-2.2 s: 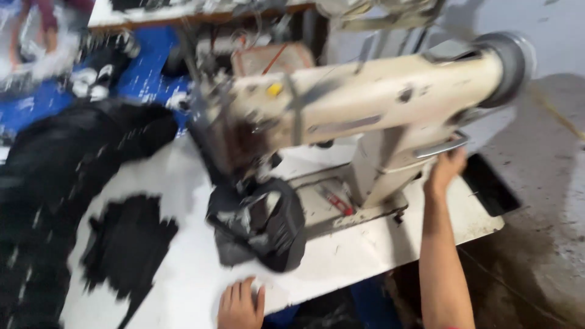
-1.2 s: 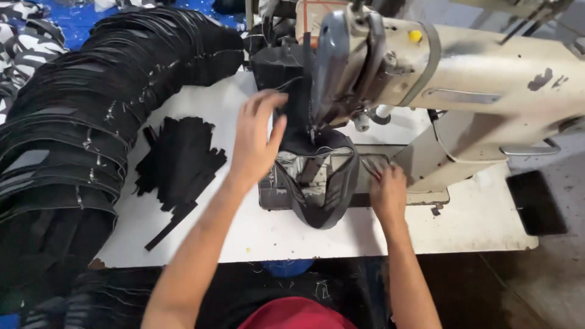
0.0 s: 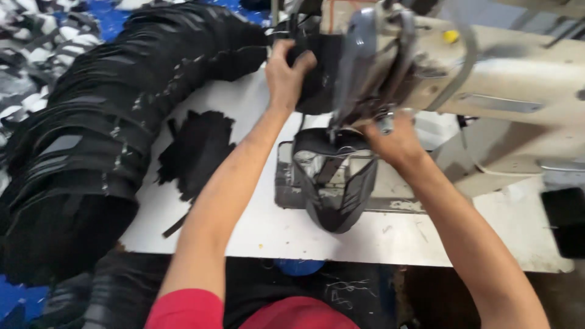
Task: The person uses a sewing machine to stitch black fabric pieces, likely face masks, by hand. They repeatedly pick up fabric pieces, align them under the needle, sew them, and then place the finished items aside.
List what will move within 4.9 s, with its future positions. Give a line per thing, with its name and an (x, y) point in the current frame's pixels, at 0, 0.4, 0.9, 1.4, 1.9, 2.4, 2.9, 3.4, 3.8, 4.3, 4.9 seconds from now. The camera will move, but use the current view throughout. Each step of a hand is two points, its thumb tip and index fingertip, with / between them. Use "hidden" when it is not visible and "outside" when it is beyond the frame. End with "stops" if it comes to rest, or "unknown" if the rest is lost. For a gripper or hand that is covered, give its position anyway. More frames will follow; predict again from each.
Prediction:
red thread snips: (394, 185) (388, 192) (385, 200) (389, 199) (397, 196) stops
narrow black fabric strip: hidden hidden (223, 174) (272, 177) (328, 181) (331, 187) (331, 186) (332, 184) stops
left hand: (311, 65)/(296, 51) (236, 149)/(233, 146) (228, 174)/(224, 169) (300, 203)/(300, 206) (330, 164)/(327, 159) (333, 162)/(326, 161) (331, 163)/(324, 160) (333, 157)/(316, 151) (333, 158)/(318, 150) (319, 166)/(329, 158) (325, 165)/(331, 156)
right hand: (360, 124)/(365, 116) (386, 194)/(389, 184) (391, 222)/(396, 208) (379, 183)/(370, 162) (352, 180)/(346, 173) (347, 176)/(349, 176) (347, 177)/(348, 175) (345, 175)/(346, 170) (347, 168)/(347, 161) (348, 164)/(347, 155) (345, 164)/(345, 143)

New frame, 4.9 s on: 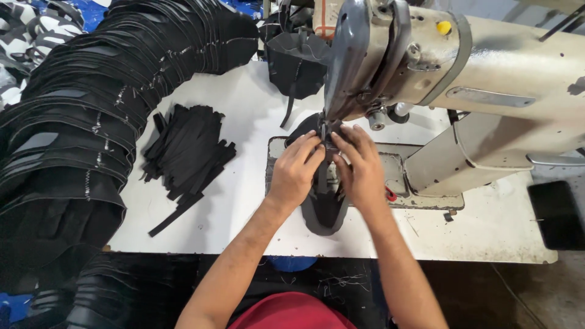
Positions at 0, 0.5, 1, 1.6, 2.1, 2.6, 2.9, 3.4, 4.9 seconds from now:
black fabric shoe upper: (324, 174) (329, 175) (313, 177) (319, 159) (321, 161) (324, 158) (320, 149) (316, 131) (309, 119)
narrow black fabric strip: (323, 172) (322, 168) (333, 159) (345, 129) (349, 135) (330, 123) (318, 114) (315, 80) hidden
left hand: (315, 156)/(321, 147) (310, 153)/(320, 144) (310, 125)/(302, 119) (294, 145)/(281, 150) (278, 146)/(284, 131) (315, 179)/(325, 156) (310, 174)/(321, 148) (310, 151)/(310, 137) (279, 194)/(277, 179)
right hand: (335, 155)/(335, 134) (488, 175)/(525, 151) (486, 168)/(526, 149) (492, 177)/(525, 155) (481, 180)/(525, 160) (340, 190)/(336, 161) (341, 183)/(331, 153) (348, 159)/(334, 133) (330, 230)/(332, 215)

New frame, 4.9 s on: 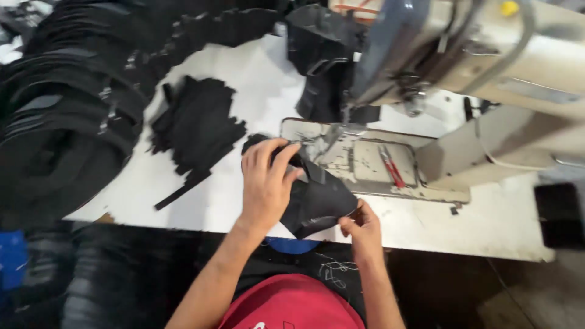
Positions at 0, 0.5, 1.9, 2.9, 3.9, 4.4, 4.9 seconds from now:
black fabric shoe upper: (331, 96) (331, 96) (340, 72) (328, 69) stops
black fabric shoe upper: (306, 194) (316, 206) (343, 152) (343, 152) (343, 152) (339, 157) (345, 156)
red thread snips: (391, 167) (391, 167) (398, 165) (402, 169) (394, 184) (422, 178) (422, 178)
narrow black fabric strip: hidden hidden hidden hidden (214, 157) (335, 163) (341, 166)
left hand: (297, 175)/(298, 158) (335, 230)/(339, 212) (340, 90)/(337, 49) (246, 98)/(244, 91) (219, 162)/(215, 151) (340, 149)/(333, 143) (340, 139)/(338, 134)
right hand: (339, 217)/(342, 203) (358, 223)/(383, 189) (392, 172)/(397, 169) (397, 165)/(401, 161) (388, 185)/(393, 174) (355, 156)/(354, 144) (359, 160)/(358, 150)

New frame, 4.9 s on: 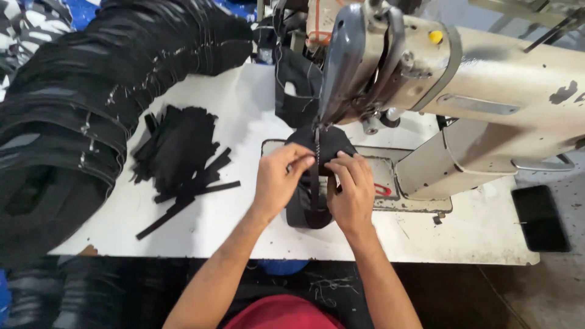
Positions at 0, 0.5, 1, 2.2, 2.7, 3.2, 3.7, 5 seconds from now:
black fabric shoe upper: (318, 174) (318, 173) (313, 174) (313, 180) (316, 179) (318, 179) (314, 181) (306, 159)
narrow black fabric strip: (314, 185) (314, 185) (310, 192) (315, 189) (312, 173) (314, 173) (310, 176) (337, 133)
left hand: (311, 158)/(308, 154) (315, 158)/(306, 157) (314, 156)/(295, 148) (308, 171)/(315, 164) (306, 160)/(313, 152) (305, 161)/(314, 151) (303, 163)/(310, 151) (288, 149)/(271, 158)
right hand: (332, 176)/(329, 167) (327, 173)/(328, 170) (325, 174)/(326, 168) (324, 160)/(326, 151) (410, 165)/(427, 143) (467, 183)/(503, 166) (461, 188)/(495, 167) (481, 182)/(514, 161)

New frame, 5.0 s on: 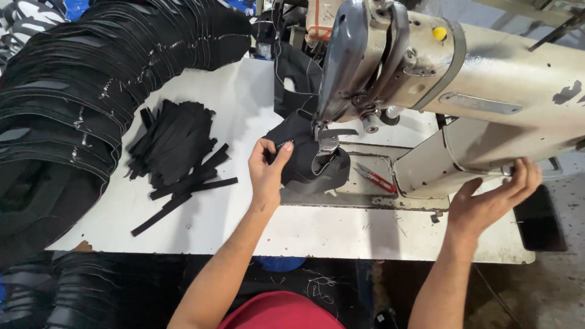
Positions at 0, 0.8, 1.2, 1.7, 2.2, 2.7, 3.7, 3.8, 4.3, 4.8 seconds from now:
black fabric shoe upper: (306, 157) (306, 165) (310, 164) (315, 161) (321, 144) (316, 128) (308, 114) stops
black fabric shoe upper: hidden hidden hidden hidden hidden hidden (27, 215) (8, 239) (264, 212) (302, 200)
left hand: (288, 147)/(272, 156) (266, 160)/(270, 150) (290, 176)/(294, 161) (297, 183)/(312, 155) (303, 162)/(311, 139) (303, 154)/(308, 129) outside outside (208, 183)/(201, 174) (302, 215)/(296, 200)
right hand: (480, 184)/(514, 164) (474, 182)/(521, 164) (319, 204)/(324, 169) (341, 189)/(329, 156) (352, 168)/(335, 130) (353, 176)/(355, 161) (316, 205)/(311, 198) (303, 212)/(295, 208) (336, 199)/(323, 193) (360, 231)/(356, 228)

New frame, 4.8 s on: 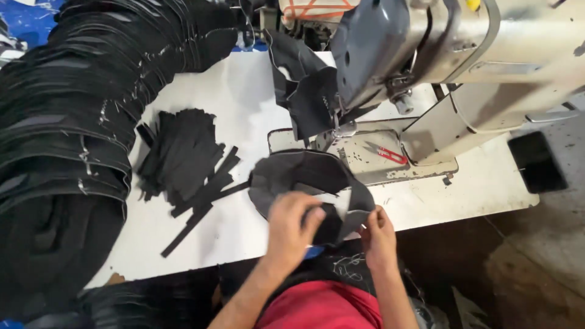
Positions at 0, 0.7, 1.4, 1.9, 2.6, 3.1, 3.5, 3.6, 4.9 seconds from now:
black fabric shoe upper: (315, 102) (315, 102) (315, 102) (315, 102) (305, 81) (302, 83) (303, 85) (301, 83) (303, 87)
black fabric shoe upper: (311, 194) (347, 254) (324, 166) (322, 167) (327, 168) stops
left hand: (318, 210)/(310, 198) (358, 261)/(346, 232) (313, 142)/(304, 138) (305, 128)/(295, 120) (315, 105)/(297, 78) (313, 108)/(294, 82) (313, 107)/(291, 83) (312, 107)/(291, 83) (355, 182)/(347, 178)
right hand: (371, 213)/(366, 210) (383, 252)/(385, 204) (342, 144)/(342, 139) (365, 136)/(360, 137) (380, 123)/(382, 112) (355, 120)/(354, 107) (359, 120)/(353, 113) (348, 121)/(338, 114) (354, 164)/(353, 152)

